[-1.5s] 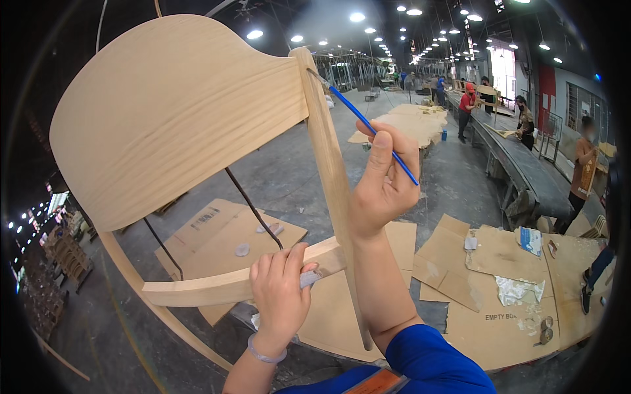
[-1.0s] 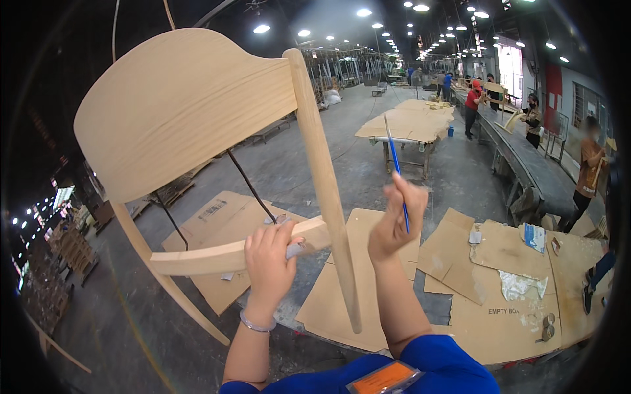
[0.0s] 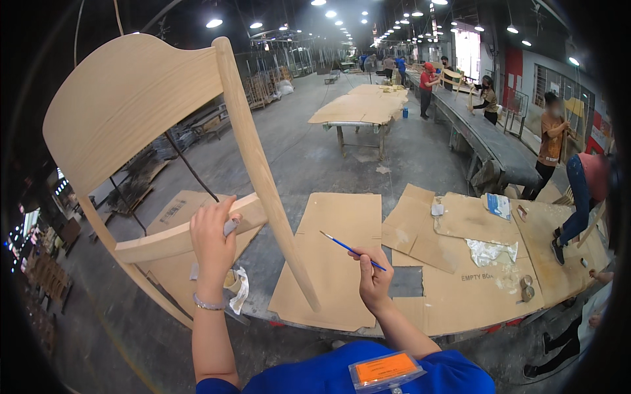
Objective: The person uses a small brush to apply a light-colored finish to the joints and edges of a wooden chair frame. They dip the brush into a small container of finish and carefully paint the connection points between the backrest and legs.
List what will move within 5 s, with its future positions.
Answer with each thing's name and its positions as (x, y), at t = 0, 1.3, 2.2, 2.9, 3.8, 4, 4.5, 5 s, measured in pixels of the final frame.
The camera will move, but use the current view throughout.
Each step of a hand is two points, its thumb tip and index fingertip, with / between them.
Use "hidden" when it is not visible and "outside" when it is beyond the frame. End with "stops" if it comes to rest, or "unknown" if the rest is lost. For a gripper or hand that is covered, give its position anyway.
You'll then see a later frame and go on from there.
wooden chair back frame: (143, 113) (133, 135) (124, 136) (122, 139) (118, 143) (117, 144) (115, 146) (111, 148)
thin blue paintbrush: (353, 251) (283, 128) (222, 86) (211, 89) (206, 93) (205, 95) (201, 95) (196, 96)
folded grey sandpaper: (230, 227) (196, 234) (192, 234) (191, 233) (186, 233) (186, 233) (183, 233) (178, 230)
left hand: (236, 214)/(233, 200) (201, 223)/(193, 208) (194, 222)/(188, 209) (192, 221)/(185, 209) (187, 221)/(181, 211) stops
right hand: (362, 254)/(355, 251) (299, 135)/(292, 129) (239, 87)/(234, 82) (225, 89)/(219, 85) (220, 92)/(215, 88) (219, 93)/(213, 89) (215, 93)/(210, 90) (207, 93)/(202, 92)

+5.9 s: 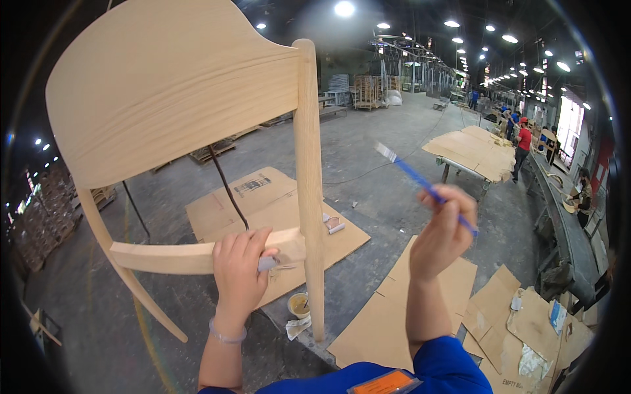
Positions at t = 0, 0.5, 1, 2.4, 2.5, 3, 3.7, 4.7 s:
wooden chair back frame: (182, 103) (169, 119) (164, 120) (168, 114) (167, 113) (160, 109) (159, 108) (158, 113)
thin blue paintbrush: (424, 184) (383, 316) hidden (311, 122) (295, 119) (315, 87) (314, 59) (291, 64)
folded grey sandpaper: (267, 263) (245, 242) (256, 243) (282, 99) (266, 97) (265, 87) (258, 68) (243, 78)
left hand: (270, 251)/(267, 232) (248, 235)/(246, 219) (261, 241)/(251, 213) (270, 244)/(248, 231) (268, 239)/(246, 227) (267, 236)/(245, 222) (270, 235)/(247, 221) (258, 230)/(238, 213)
right hand: (450, 203)/(440, 192) (392, 313)/(385, 316) (343, 292)/(340, 290) (309, 121)/(293, 94) (303, 112)/(277, 90) (286, 91)/(271, 78) (279, 70)/(264, 66) (262, 76)/(244, 73)

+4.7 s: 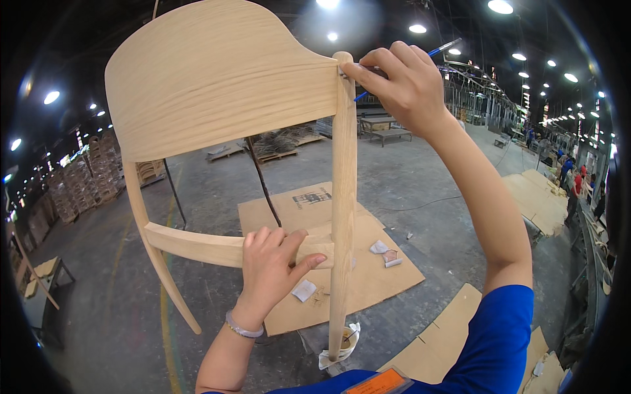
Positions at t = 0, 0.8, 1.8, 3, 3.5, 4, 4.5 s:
wooden chair back frame: (225, 94) (218, 97) (197, 106) (217, 104) (214, 75) (208, 75) (204, 86)
thin blue paintbrush: (406, 69) (385, 87) (369, 241) (147, 200) (121, 162) (120, 160) (121, 172)
folded grey sandpaper: (345, 72) (332, 91) (325, 249) (129, 193) (99, 156) (99, 155) (100, 162)
left hand: (323, 261)/(303, 235) (313, 257)/(292, 233) (297, 220)/(280, 202) (140, 229)/(156, 212) (145, 230)/(159, 224) stops
right hand: (367, 77)/(349, 65) (347, 86)/(334, 81) (342, 246)/(325, 238) (143, 196)/(126, 189) (115, 164)/(102, 160) (108, 161)/(102, 157) (108, 167)/(100, 161)

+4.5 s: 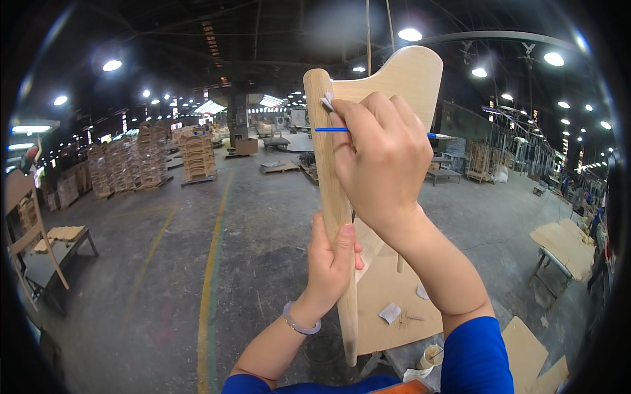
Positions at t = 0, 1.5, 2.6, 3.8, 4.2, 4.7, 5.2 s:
wooden chair back frame: (389, 86) (360, 104) (329, 237) stops
thin blue paintbrush: (385, 132) (371, 163) (392, 350) (439, 358) (439, 362) stops
folded grey sandpaper: (328, 101) (311, 143) (375, 351) hidden hidden hidden hidden
left hand: (346, 222)/(348, 218) (322, 216)/(327, 217) (374, 352)/(380, 354) (479, 310)/(485, 303) (484, 318)/(489, 302) (480, 331)/(488, 312) (472, 343)/(482, 323)
right hand: (340, 115)/(336, 100) (330, 158)/(321, 138) (382, 350)/(386, 346) (444, 355)/(443, 357) (442, 360)/(441, 360) stops

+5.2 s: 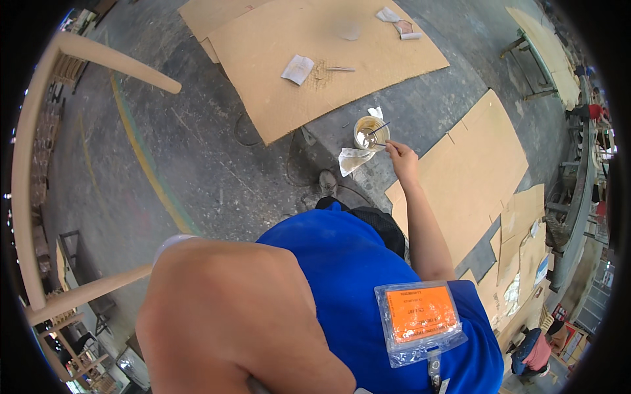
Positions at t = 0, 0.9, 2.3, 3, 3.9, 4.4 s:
thin blue paintbrush: (386, 146) (420, 136) (416, 145) (393, 139) (375, 166) (372, 171)
folded grey sandpaper: hidden (249, 365) (232, 246) (223, 234) (218, 245) (219, 255)
left hand: outside (271, 375)/outside (236, 246)/(235, 239) (227, 237)/(226, 227) (222, 247)/(221, 236) (223, 259)/(221, 248)
right hand: (387, 144)/(387, 140) (386, 124)/(389, 121) (380, 136)/(385, 137) (411, 132)/(402, 135) (395, 169)/(385, 167) (383, 176)/(377, 171)

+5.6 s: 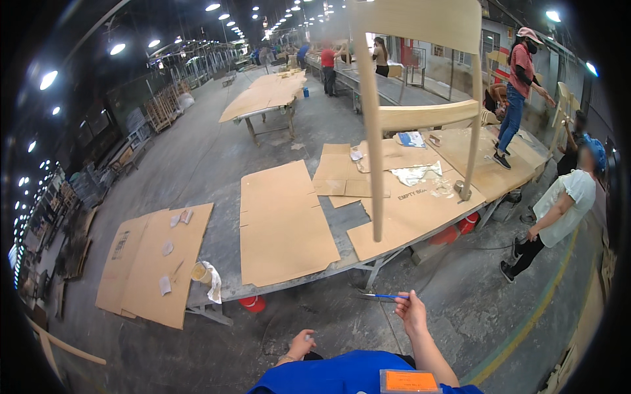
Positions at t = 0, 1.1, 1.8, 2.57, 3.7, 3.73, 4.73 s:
wooden chair back frame: (419, 30) (412, 25) (386, 29) (372, 30) (360, 30) (359, 30) (348, 30)
thin blue paintbrush: (386, 296) (421, 9) (390, 5) (375, 5) (357, 6) (356, 6) (347, 5)
folded grey sandpaper: (310, 338) (357, 197) (349, 167) (342, 174) (332, 181) (331, 180) (326, 179)
left hand: (310, 340)/(311, 333) (372, 199)/(366, 176) (369, 162)/(354, 150) (363, 167)/(349, 159) (352, 171)/(341, 163) (351, 170)/(340, 162) (346, 171)/(334, 163)
right hand: (412, 290)/(399, 294) (462, 21)/(450, 12) (421, 5)/(411, 1) (407, 5)/(401, 0) (395, 4)/(384, 1) (394, 4)/(383, 2) (384, 2)/outside

